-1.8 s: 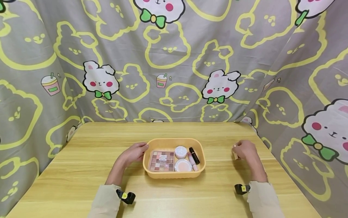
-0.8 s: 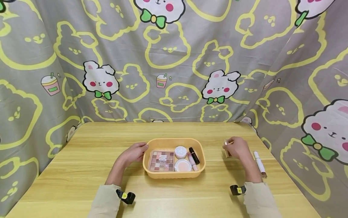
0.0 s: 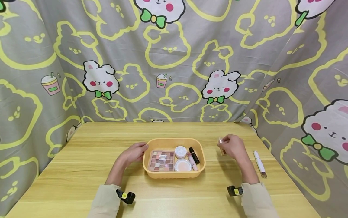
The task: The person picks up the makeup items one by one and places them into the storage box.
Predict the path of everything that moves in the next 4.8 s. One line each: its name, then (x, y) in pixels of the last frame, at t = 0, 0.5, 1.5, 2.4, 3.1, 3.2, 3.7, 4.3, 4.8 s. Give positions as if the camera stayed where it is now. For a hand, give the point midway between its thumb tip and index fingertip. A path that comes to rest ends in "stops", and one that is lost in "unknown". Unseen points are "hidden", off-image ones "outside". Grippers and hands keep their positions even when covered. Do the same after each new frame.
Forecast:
gold lipstick tube: (222, 147) (218, 147) (212, 147) (206, 147) (200, 149) (200, 149) (196, 149) (191, 153) (188, 155)
right hand: (222, 144) (218, 144) (212, 144) (205, 144) (200, 146) (199, 147) (195, 148) (189, 153) (186, 156)

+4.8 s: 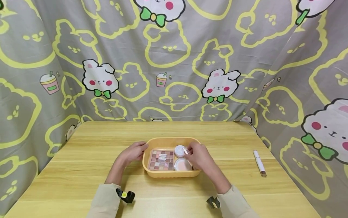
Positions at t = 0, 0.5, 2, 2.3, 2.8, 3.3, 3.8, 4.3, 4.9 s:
gold lipstick tube: (188, 154) (185, 156) (183, 158) (182, 158) (181, 160) (181, 160) (181, 160) (182, 162) (180, 160)
right hand: (186, 155) (184, 158) (183, 162) (183, 162) (182, 162) (181, 162) (181, 162) (185, 166) (183, 164)

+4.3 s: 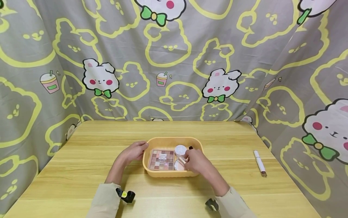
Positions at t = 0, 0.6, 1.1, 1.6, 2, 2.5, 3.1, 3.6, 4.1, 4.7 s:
right hand: (185, 166) (183, 164) (181, 162) (181, 161) (183, 156) (186, 154) (190, 150) (196, 146) (202, 144) (211, 141)

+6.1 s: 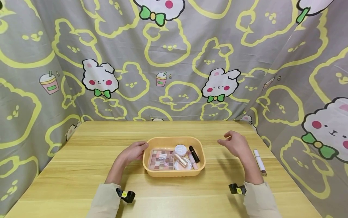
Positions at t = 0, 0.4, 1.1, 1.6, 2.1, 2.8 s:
right hand: (223, 140) (227, 139) (238, 137) (245, 138) (249, 141) (253, 143)

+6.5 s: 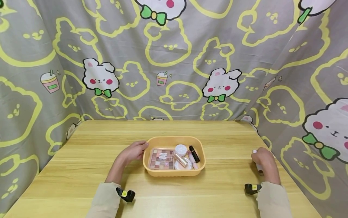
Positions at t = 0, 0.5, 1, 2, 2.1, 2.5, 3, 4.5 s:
white makeup stick with brown end: hidden hidden (255, 158) (248, 155) (247, 154) (245, 153) (244, 152) (230, 147)

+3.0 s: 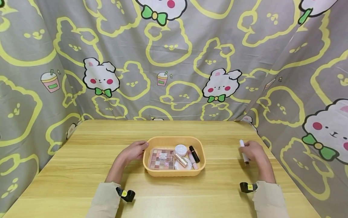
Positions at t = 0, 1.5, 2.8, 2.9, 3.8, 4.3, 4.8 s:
white makeup stick with brown end: (244, 152) (230, 147) (223, 145) (223, 145) (213, 145) (208, 145) (201, 144)
right hand: (245, 149) (231, 146) (223, 145) (222, 144) (212, 143) (206, 144) (199, 142)

